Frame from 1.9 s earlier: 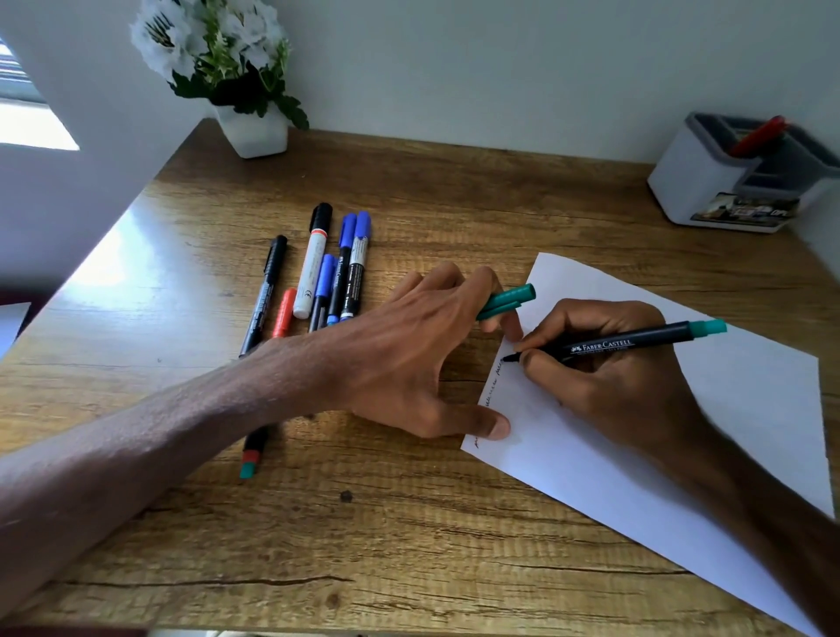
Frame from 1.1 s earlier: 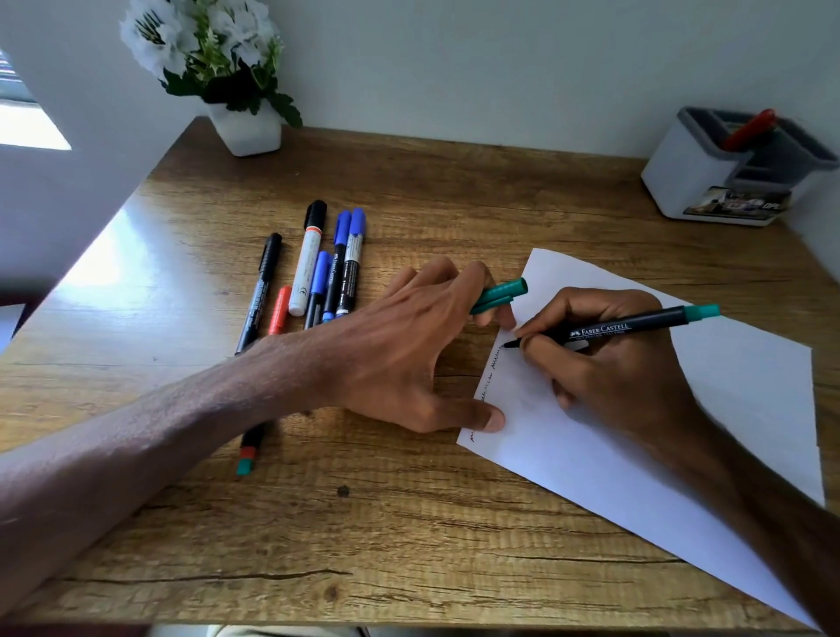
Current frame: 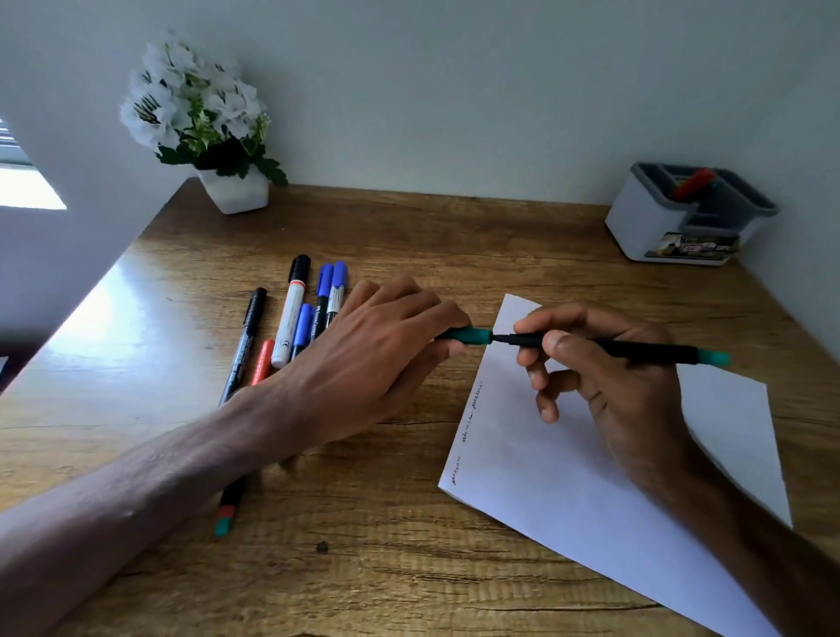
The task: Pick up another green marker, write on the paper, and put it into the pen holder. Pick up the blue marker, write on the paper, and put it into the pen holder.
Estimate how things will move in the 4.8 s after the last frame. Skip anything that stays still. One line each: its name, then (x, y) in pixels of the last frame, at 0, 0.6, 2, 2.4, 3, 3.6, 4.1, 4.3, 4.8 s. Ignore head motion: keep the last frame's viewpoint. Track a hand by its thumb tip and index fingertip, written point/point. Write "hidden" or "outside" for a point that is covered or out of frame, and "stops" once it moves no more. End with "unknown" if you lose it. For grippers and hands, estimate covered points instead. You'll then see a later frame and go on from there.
black marker with green ends: (612, 348) (569, 348) (839, 86) (727, 157) hidden hidden hidden hidden hidden
green marker cap: (466, 336) (486, 349) outside (752, 140) hidden hidden hidden hidden hidden
thick blue marker with black and silver barrel: (336, 297) (336, 297) (336, 297) (336, 297) (336, 297) (336, 297) (336, 297) (368, 333) (431, 311)
thick blue marker cap: (340, 274) (340, 274) (340, 274) (340, 274) (340, 274) hidden hidden hidden (367, 306)
left hand: (459, 341)/(465, 327) (480, 348)/(485, 348) (583, 340)/(591, 321) (581, 341)/(591, 323) (583, 341)/(590, 321) (392, 291)/(410, 266) (325, 313)/(368, 301) (348, 321)/(382, 312) (409, 316)/(421, 288)
right hand: (549, 338)/(520, 329) (514, 353)/(513, 335) outside (764, 146)/(745, 128) (761, 163)/(742, 143) (471, 345)/(448, 353) (445, 349)/(418, 354) (467, 328)/(441, 336) (443, 322)/(431, 291)

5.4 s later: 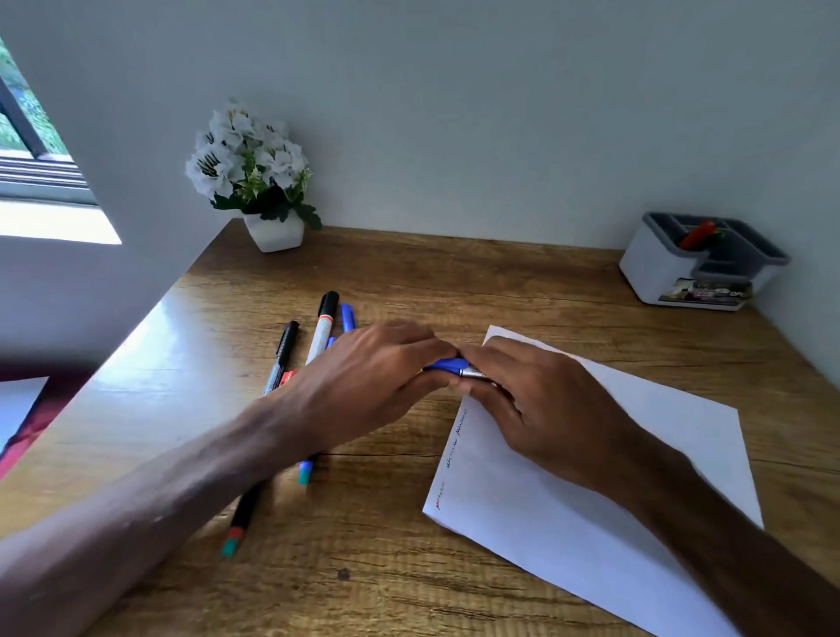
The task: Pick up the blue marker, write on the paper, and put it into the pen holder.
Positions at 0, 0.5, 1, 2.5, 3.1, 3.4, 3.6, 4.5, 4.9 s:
thick blue marker with black and silver barrel: (472, 373) (488, 376) (543, 333) (539, 395) (531, 395) (530, 393) (530, 390) (530, 382) (557, 357)
thick blue marker cap: (448, 365) (452, 363) (429, 338) (430, 401) (430, 401) (430, 401) (431, 401) (430, 402) (422, 373)
left hand: (460, 372)/(461, 350) (455, 373)/(448, 355) (440, 351)/(444, 339) (476, 462)/(486, 362) (477, 464)/(485, 363) (476, 465)/(488, 367) (476, 464)/(488, 365) (474, 463)/(489, 365) (462, 395)/(465, 352)
right hand: (464, 387)/(457, 358) (464, 382)/(460, 354) (551, 340)/(519, 312) (486, 423)/(485, 422) (476, 426)/(479, 422) (475, 421)/(478, 418) (476, 416)/(477, 414) (479, 399)/(478, 398) (500, 362)/(499, 357)

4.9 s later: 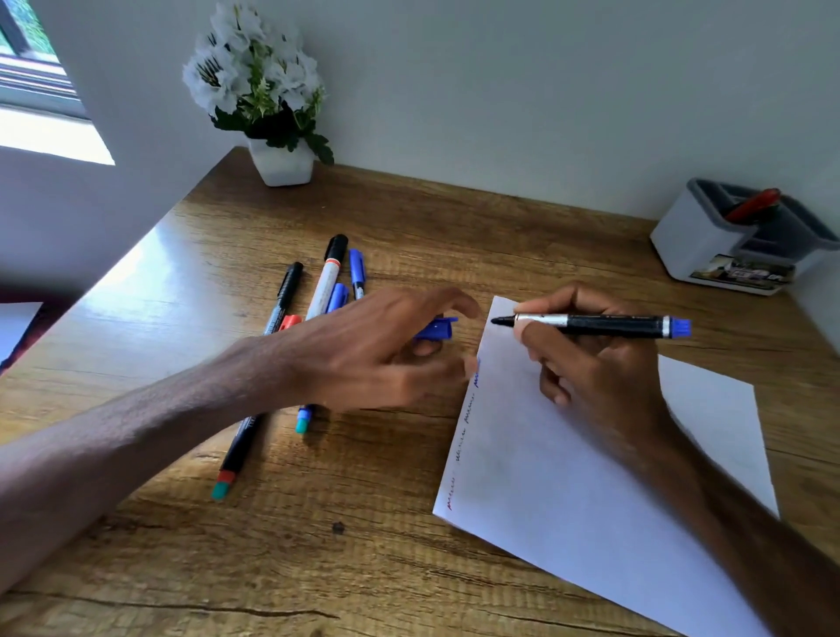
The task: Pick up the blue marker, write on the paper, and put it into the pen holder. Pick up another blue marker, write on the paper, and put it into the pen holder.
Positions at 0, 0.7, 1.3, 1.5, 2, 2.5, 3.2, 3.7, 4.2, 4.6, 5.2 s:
thick blue marker with black and silver barrel: (591, 324) (585, 328) (581, 327) (587, 333) (586, 276) (668, 256) (810, 163) (744, 197) stops
thick blue marker cap: (436, 330) (460, 320) (497, 323) (496, 329) (508, 269) (692, 206) outside (747, 194) stops
left hand: (479, 356)/(483, 312) (462, 324)/(479, 330) (490, 328)/(508, 339) (486, 340)/(505, 359) (520, 290)/(514, 279) (671, 232)/(666, 220) (600, 362)/(612, 340) (601, 362)/(612, 340) (603, 355)/(613, 337) (473, 296)/(497, 292) (355, 308)/(404, 297)
right hand: (520, 325)/(520, 321) (530, 321)/(509, 311) (517, 325)/(515, 323) (518, 336)/(515, 329) (569, 291)/(566, 265) (641, 241)/(658, 208) (838, 146)/(831, 119) (772, 187)/(764, 156) (666, 210)/(636, 205) (521, 269)/(501, 274) (466, 324)/(447, 337)

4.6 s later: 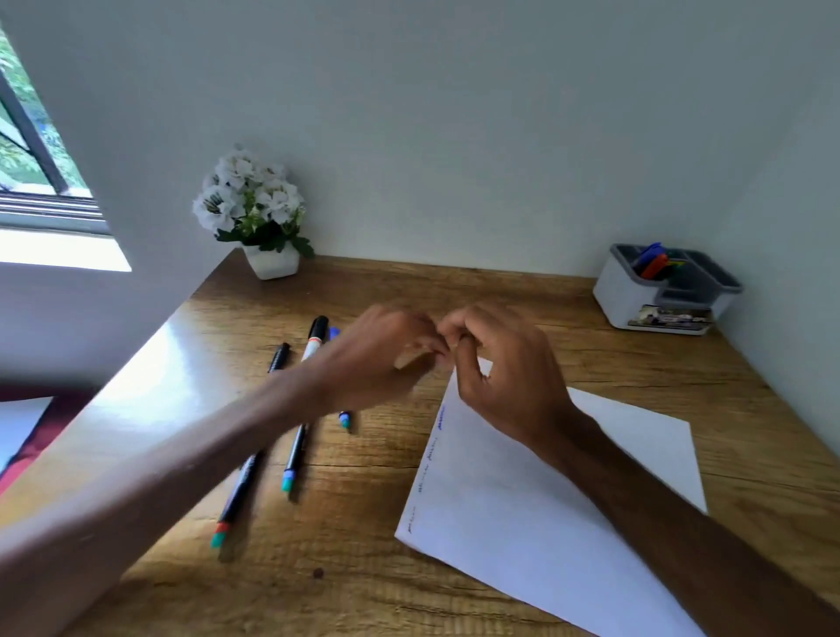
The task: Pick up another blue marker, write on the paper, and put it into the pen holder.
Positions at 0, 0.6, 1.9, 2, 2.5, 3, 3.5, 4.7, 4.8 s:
slim black marker with blue ends: (344, 415) (344, 415) (445, 385) (448, 386) (461, 360) (492, 352) (489, 364) (474, 378) (479, 375)
slim blue marker cap: (333, 334) (333, 334) (417, 369) (426, 367) (408, 351) (420, 394) (418, 408) stops
left hand: (431, 359)/(451, 354) (334, 378)/(375, 364) (429, 373)/(433, 355) (432, 373)/(435, 355) (413, 362)/(409, 350) (454, 427)/(450, 393) (459, 432)/(454, 394) (460, 433)/(447, 401) (460, 431)/(447, 401)
right hand: (464, 335)/(448, 340) (426, 384)/(411, 396) (435, 376)/(418, 367) (435, 375)/(422, 372) (468, 330)/(466, 346) (479, 325)/(472, 333) (467, 375)/(461, 371) (458, 388)/(454, 393) (462, 388)/(457, 392)

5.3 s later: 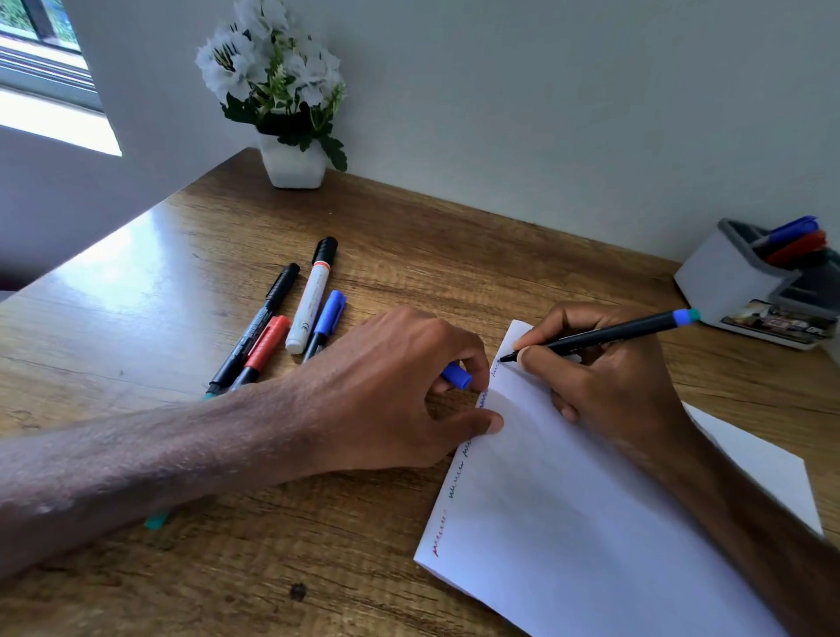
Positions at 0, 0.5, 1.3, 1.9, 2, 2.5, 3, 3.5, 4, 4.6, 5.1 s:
slim black marker with blue ends: (598, 338) (599, 332) (613, 316) (618, 324) (620, 324) (612, 324) (592, 313) (537, 294) (662, 279) outside outside
slim blue marker cap: (455, 377) (455, 376) (461, 322) (455, 319) (457, 318) (472, 321) (506, 320) (474, 285) (641, 221) outside outside
left hand: (517, 419)/(500, 374) (519, 417)/(502, 373) (454, 304)/(496, 330) (462, 320)/(504, 302) (463, 319)/(503, 300) (476, 325)/(518, 294) (499, 310)/(526, 323) (499, 290)/(501, 285) (646, 290)/(628, 252) (674, 413)/(677, 384) (675, 412)/(682, 388)
right hand: (521, 349)/(519, 356) (528, 340)/(526, 350) (554, 307)/(530, 298) (563, 316)/(530, 310) (566, 315)/(533, 307) (542, 321)/(531, 303) (535, 327)/(520, 311) (572, 302)/(568, 279) (655, 258)/(668, 212) outside outside

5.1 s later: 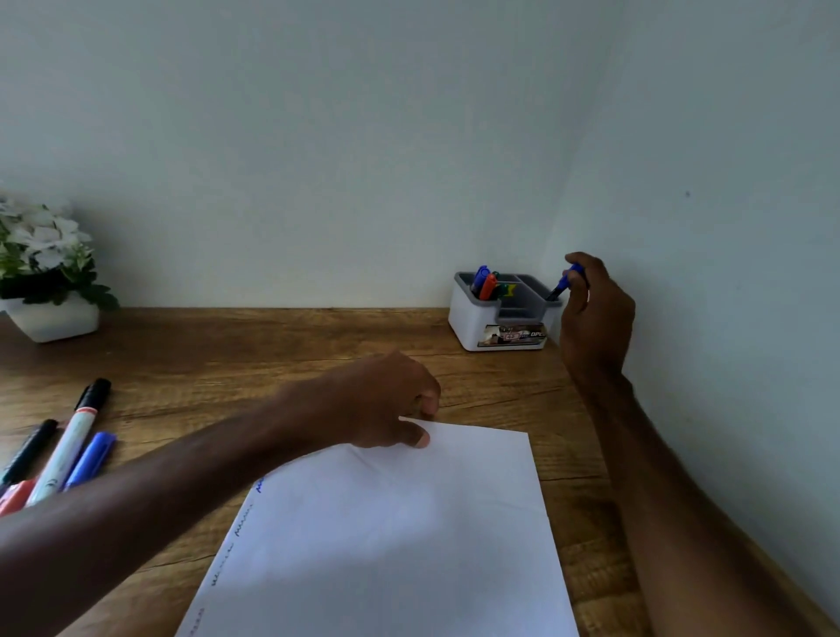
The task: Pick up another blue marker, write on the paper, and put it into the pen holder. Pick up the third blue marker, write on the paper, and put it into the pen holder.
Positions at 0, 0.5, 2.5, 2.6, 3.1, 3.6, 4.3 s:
slim blue marker cap: (570, 276) (557, 293) stops
slim black marker with blue ends: (91, 461) (91, 461) (113, 539) (162, 523) (179, 464) (200, 395) (266, 425)
left hand: (433, 432)/(439, 410) (431, 434)/(439, 408) (104, 501)/(157, 440) (123, 491)/(166, 438) (124, 426)/(155, 414) (133, 379)/(157, 360) (224, 437)/(240, 416)
right hand: (577, 275)/(577, 257) (545, 288)/(568, 254) (230, 487)/(203, 494) (236, 476)/(209, 479) (279, 407)/(256, 409) (324, 383)/(302, 393) (251, 429)/(239, 426)

